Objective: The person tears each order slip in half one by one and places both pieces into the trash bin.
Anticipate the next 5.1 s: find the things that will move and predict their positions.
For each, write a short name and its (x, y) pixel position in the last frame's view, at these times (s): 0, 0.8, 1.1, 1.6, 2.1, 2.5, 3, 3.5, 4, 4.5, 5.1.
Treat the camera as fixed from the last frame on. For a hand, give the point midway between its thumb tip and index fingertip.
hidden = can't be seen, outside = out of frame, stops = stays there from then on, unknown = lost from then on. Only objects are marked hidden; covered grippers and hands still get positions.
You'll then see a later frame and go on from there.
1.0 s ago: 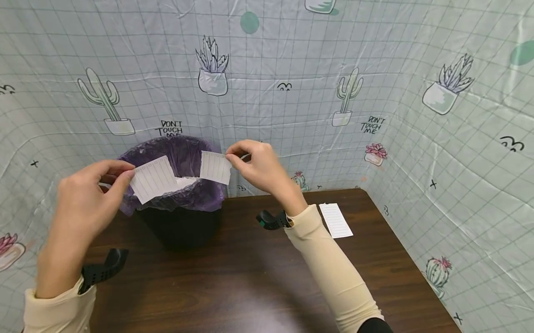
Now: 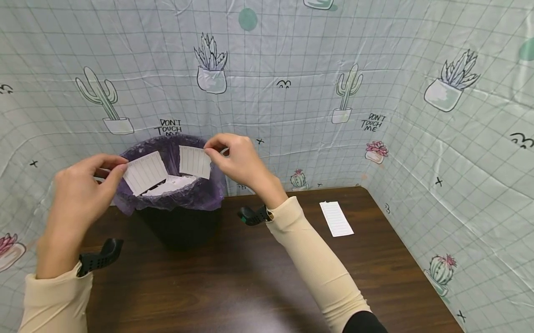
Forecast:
torn half of lined paper slip: (144, 173) (145, 173) (149, 175) (150, 177) (153, 181) hidden hidden hidden hidden hidden hidden
torn half of lined paper slip: (195, 162) (191, 161) (189, 161) (186, 166) (183, 166) (183, 161) hidden hidden hidden hidden hidden
left hand: (131, 164) (133, 161) (136, 162) (142, 165) (144, 167) (143, 171) (145, 174) (178, 198) (211, 229) (219, 244) (222, 244)
right hand: (209, 151) (205, 150) (203, 151) (197, 156) (194, 153) (195, 149) (201, 154) (238, 173) (278, 203) (316, 212) (344, 216)

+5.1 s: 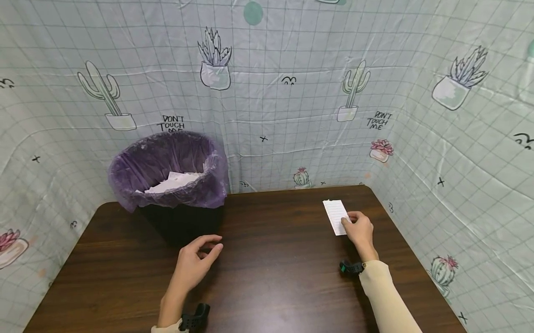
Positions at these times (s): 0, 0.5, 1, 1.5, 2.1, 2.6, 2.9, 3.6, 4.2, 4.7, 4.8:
white lined order slip: (337, 216) (329, 219) (308, 226) (298, 233) (289, 245) (282, 250) (278, 250) (275, 253) (260, 257) (255, 258) (254, 257)
left hand: (225, 242) (233, 242) (241, 242) (247, 243) (250, 243) stops
right hand: (347, 215) (338, 220) (318, 224) (307, 228) (298, 231) (288, 239) (285, 240) (285, 242) (272, 243) (263, 245) (262, 245)

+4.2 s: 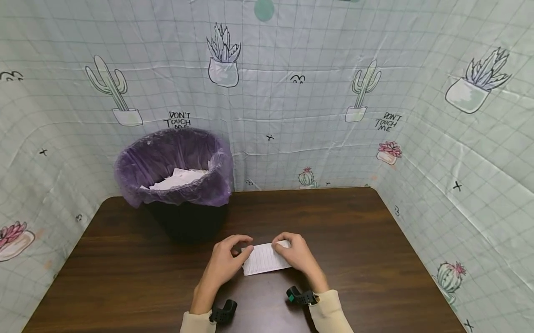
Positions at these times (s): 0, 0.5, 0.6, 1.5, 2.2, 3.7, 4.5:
white lined order slip: (266, 258) (260, 259) (260, 258) (255, 261) (257, 266) (257, 269) (256, 264)
right hand: (276, 243) (267, 245) (267, 245) (260, 248) (260, 250) (260, 252) (266, 245)

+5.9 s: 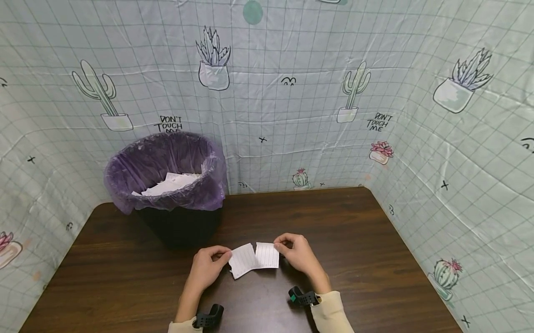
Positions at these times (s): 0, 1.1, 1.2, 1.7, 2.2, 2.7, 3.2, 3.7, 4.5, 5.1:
white lined order slip: (254, 259) (253, 257) (253, 257) (253, 256) (253, 255) (252, 255) (252, 254) (252, 253) (238, 254) (236, 255)

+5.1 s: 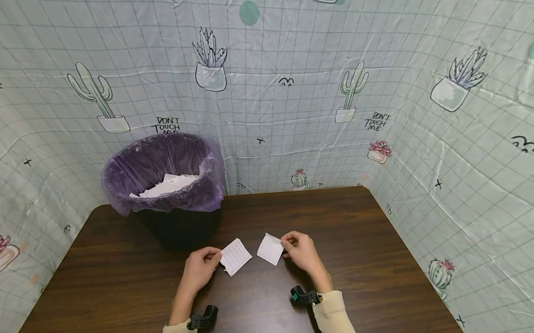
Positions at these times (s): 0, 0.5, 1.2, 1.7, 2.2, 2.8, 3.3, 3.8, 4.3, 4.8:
white lined order slip: (235, 256) (236, 258) (233, 257) (226, 256) (218, 250) (210, 238) (193, 223) (175, 208) (160, 197) (135, 189)
torn half of lined paper slip: (270, 249) (270, 250) (269, 248) (269, 247) (264, 238) (260, 226) (250, 214) (243, 201) (232, 188) (225, 174)
left hand: (225, 252) (225, 253) (222, 251) (216, 248) (208, 241) (198, 229) (179, 216) (158, 202) (142, 188) (114, 181)
right hand: (283, 240) (283, 241) (283, 239) (281, 237) (276, 228) (273, 216) (264, 204) (257, 190) (246, 177) (237, 164)

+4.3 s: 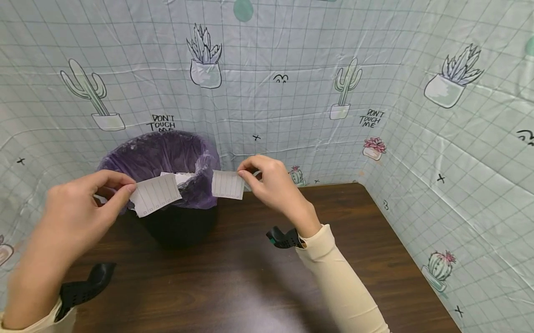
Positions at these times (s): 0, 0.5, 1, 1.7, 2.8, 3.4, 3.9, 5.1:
white lined order slip: (155, 194) (130, 186) (125, 174) (135, 171) (145, 178) (144, 177) (139, 176) hidden
torn half of lined paper slip: (228, 185) (220, 171) (201, 161) (180, 158) (179, 166) (178, 168) (176, 171) hidden
left hand: (137, 185) (108, 178) (101, 164) (116, 161) (130, 171) (127, 171) (122, 169) (154, 188)
right hand: (242, 173) (233, 161) (214, 150) (195, 147) (192, 156) (195, 155) (193, 157) (217, 164)

